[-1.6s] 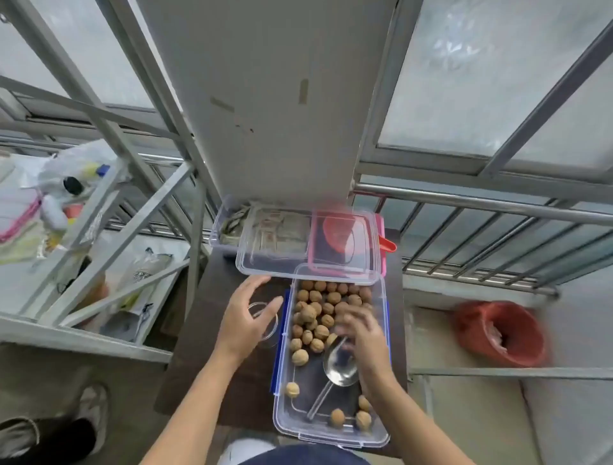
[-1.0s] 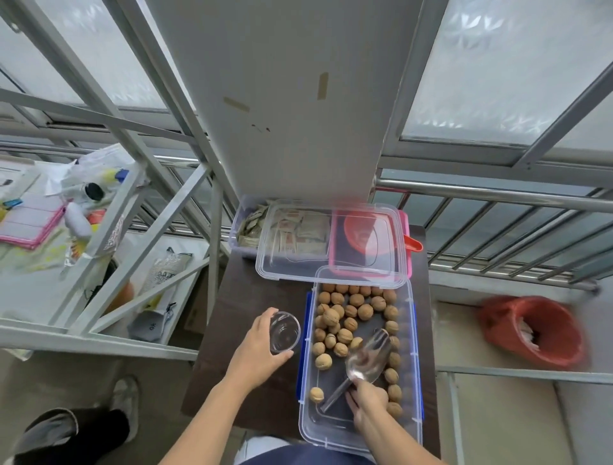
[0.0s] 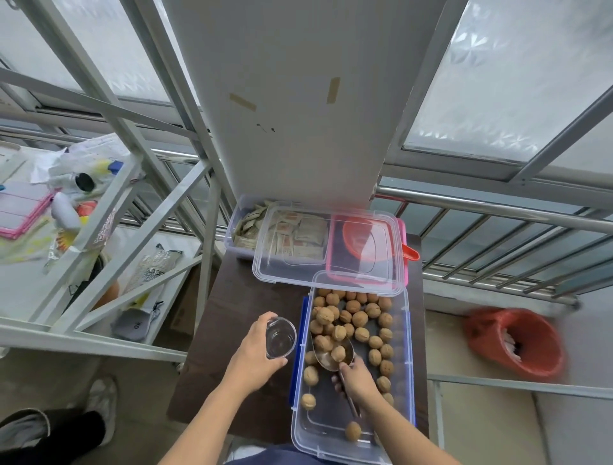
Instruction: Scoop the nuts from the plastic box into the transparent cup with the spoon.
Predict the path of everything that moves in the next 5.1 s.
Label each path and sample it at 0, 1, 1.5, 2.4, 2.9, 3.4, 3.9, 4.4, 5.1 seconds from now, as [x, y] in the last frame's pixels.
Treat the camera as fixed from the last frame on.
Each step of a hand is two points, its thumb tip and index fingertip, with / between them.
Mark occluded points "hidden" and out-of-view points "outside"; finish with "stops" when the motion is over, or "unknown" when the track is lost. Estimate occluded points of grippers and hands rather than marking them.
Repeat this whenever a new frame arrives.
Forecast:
transparent plastic cup: [279, 338] [294, 352] [290, 350] [283, 349] stops
metal scoop: [335, 358] [349, 362] [336, 355] [353, 349] [358, 347] [340, 366] [332, 355] [352, 399] [338, 353]
scoopful of walnuts: [330, 343] [337, 355] [299, 350] [280, 353] [279, 352] [279, 354] hidden hidden hidden
scoopful of walnuts: hidden hidden hidden [354, 335] [354, 332] [336, 354] [281, 351] stops
left hand: [288, 359]/[277, 314] [306, 371]/[296, 322] [307, 370]/[293, 323] [292, 375]/[283, 325] [293, 373]/[285, 324] [293, 376]/[284, 325] stops
right hand: [345, 368]/[343, 364] [375, 364]/[357, 347] [359, 353]/[352, 332] [357, 362]/[351, 364] [366, 366]/[356, 362] [362, 374]/[350, 358] [350, 359]/[346, 326] [376, 400]/[375, 405] [351, 364]/[341, 359]

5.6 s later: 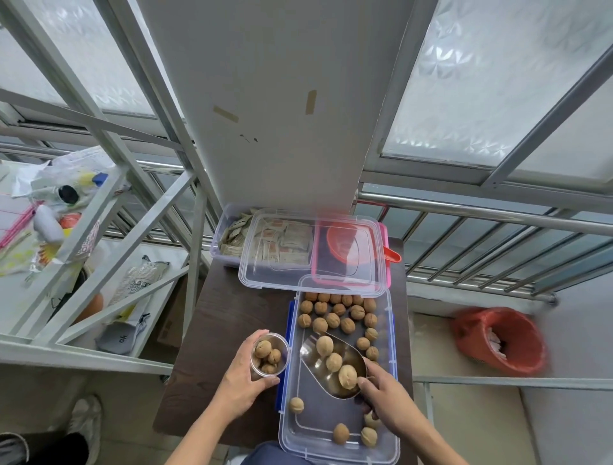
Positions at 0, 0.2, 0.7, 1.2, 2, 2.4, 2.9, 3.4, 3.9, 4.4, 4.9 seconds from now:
metal scoop: [337, 369] [320, 368] [310, 354] [327, 424] [321, 337] [334, 357] [341, 367] [306, 363] [304, 360] [351, 373] [351, 388]
scoopful of walnuts: [335, 362] [317, 366] [267, 354] [267, 359] [264, 359] [266, 358] [263, 360] [262, 361] hidden hidden hidden
scoopful of walnuts: hidden hidden hidden hidden [319, 324] [330, 350] [339, 365] [301, 359] [268, 361] stops
right hand: [360, 380]/[348, 363] [342, 371]/[332, 349] [331, 354]/[325, 325] [351, 410]/[352, 419] [328, 341]/[323, 342] [351, 370]/[342, 367] [365, 377]/[348, 371] [327, 360]/[319, 349] [324, 355]/[320, 336] [359, 391]/[356, 400] [348, 399]/[338, 403]

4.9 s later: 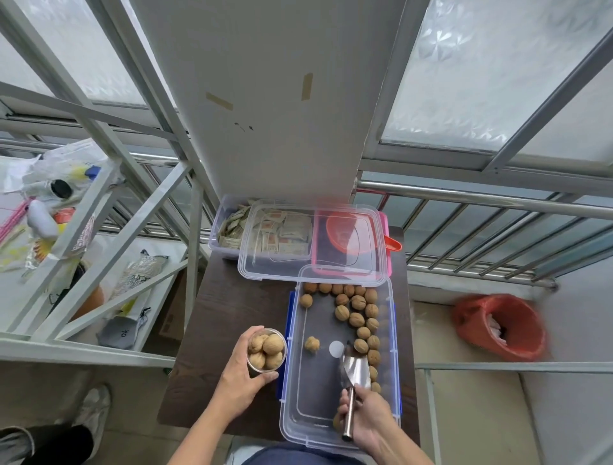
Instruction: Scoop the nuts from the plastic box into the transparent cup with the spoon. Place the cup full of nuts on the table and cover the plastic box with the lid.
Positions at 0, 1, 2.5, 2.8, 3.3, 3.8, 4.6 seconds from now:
metal scoop: [353, 377] [339, 350] [320, 335] [354, 369] [322, 362] [324, 343] [327, 350]
scoopful of walnuts: hidden [340, 352] [260, 349] [261, 348] [271, 348] [271, 348] [264, 338]
left hand: [276, 376]/[265, 328] [279, 375]/[268, 327] [283, 375]/[260, 330] [283, 372]/[259, 330] [273, 363]/[269, 329] [270, 365]/[268, 334] [279, 356]/[253, 323]
right hand: [351, 388]/[341, 392] [358, 369]/[349, 351] [342, 340]/[338, 319] [376, 382]/[375, 390] [334, 370]/[335, 367] [333, 351]/[326, 353] [331, 388]/[332, 371]

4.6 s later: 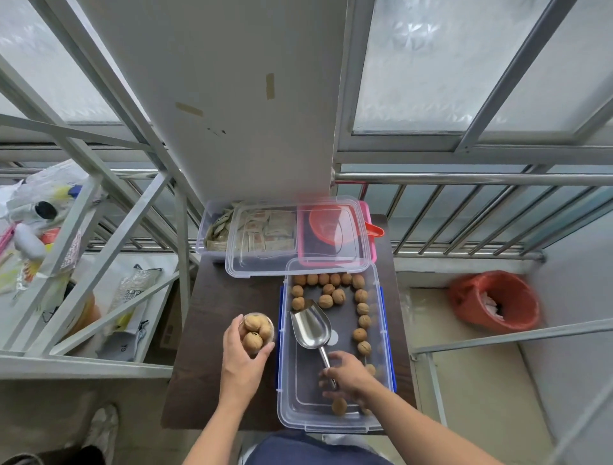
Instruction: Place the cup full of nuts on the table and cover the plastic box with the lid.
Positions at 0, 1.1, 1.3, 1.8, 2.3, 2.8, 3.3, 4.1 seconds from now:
clear plastic box lid: [299, 238] [297, 239] [296, 237] [337, 269] [339, 340] [337, 341] [346, 352] [345, 349]
left hand: [272, 347]/[244, 318] [289, 294]/[297, 276] [285, 277]/[302, 267] [315, 233]/[303, 230] [313, 347]/[298, 314] [296, 366]/[284, 348] [309, 385]/[287, 358] [304, 352]/[286, 336]
right hand: [326, 374]/[327, 358] [336, 355]/[336, 338] [338, 352]/[334, 337] [381, 279]/[390, 260] [376, 322]/[378, 320] [377, 332]/[379, 335] [383, 340]/[390, 331] [387, 343]/[397, 326]

